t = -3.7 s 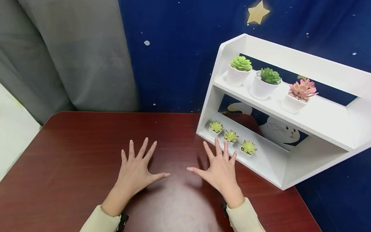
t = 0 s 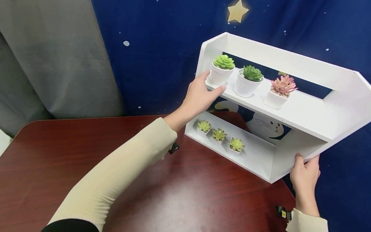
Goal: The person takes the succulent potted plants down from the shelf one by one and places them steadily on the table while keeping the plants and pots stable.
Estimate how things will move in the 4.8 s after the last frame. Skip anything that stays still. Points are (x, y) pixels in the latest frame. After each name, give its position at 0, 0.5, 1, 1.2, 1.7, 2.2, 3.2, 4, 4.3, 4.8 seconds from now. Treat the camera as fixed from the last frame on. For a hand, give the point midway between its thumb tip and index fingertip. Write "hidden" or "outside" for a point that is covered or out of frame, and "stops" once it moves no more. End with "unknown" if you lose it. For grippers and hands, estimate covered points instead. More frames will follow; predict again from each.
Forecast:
light green succulent in round white pot: (222, 70) (222, 70) (222, 68) (223, 68) (223, 68) (226, 66) (215, 79) (190, 99) (178, 104) (159, 113)
left hand: (213, 77) (216, 70) (218, 65) (219, 65) (221, 66) (223, 65) (212, 79) (188, 98) (176, 103) (158, 112)

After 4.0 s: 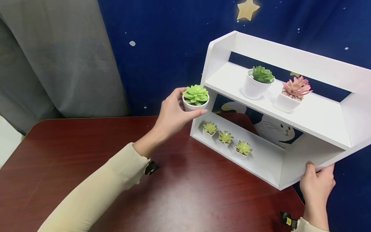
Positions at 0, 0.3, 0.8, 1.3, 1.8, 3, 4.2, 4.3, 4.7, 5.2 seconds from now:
light green succulent in round white pot: (195, 100) (183, 105) (164, 113) (152, 120) (138, 128) (128, 135) (130, 137) stops
left hand: (194, 99) (181, 104) (163, 113) (149, 120) (135, 129) (124, 136) (125, 136) (125, 135) (124, 127) (138, 120)

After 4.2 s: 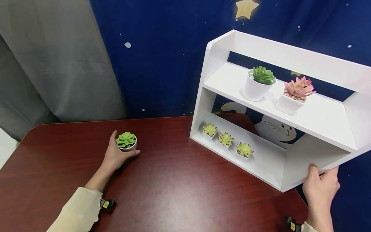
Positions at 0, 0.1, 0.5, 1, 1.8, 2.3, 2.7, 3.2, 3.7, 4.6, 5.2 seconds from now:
left hand: (122, 140) (123, 139) (122, 132) (135, 125) (187, 121) (205, 114) (218, 107) (226, 94) (238, 85) (252, 80) (256, 82)

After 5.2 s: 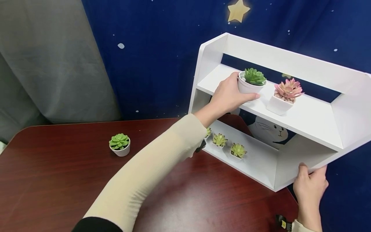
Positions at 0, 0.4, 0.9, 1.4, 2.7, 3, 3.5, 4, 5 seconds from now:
dark green succulent in round white pot: (252, 83) (250, 81) (244, 78) (226, 85) (175, 123) (164, 127) (157, 133) (150, 137) (148, 140)
left hand: (248, 83) (247, 83) (240, 79) (224, 87) (173, 125) (162, 129) (155, 134) (149, 138) (145, 142)

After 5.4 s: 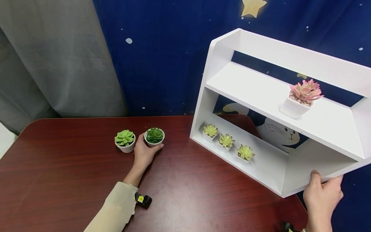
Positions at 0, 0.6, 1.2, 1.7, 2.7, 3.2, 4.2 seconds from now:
left hand: (151, 139) (150, 139) (148, 135) (149, 131) (191, 119) (226, 110) (269, 100)

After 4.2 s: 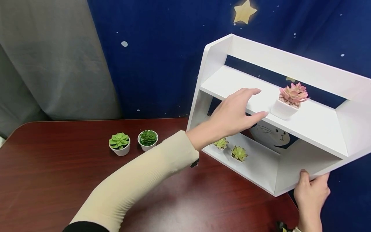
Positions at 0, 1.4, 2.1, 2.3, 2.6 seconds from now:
pink succulent in square white pot: (290, 101) (292, 100) (283, 96) (273, 94) (257, 96)
left hand: (260, 102) (291, 104) (282, 101) (275, 98) (257, 98)

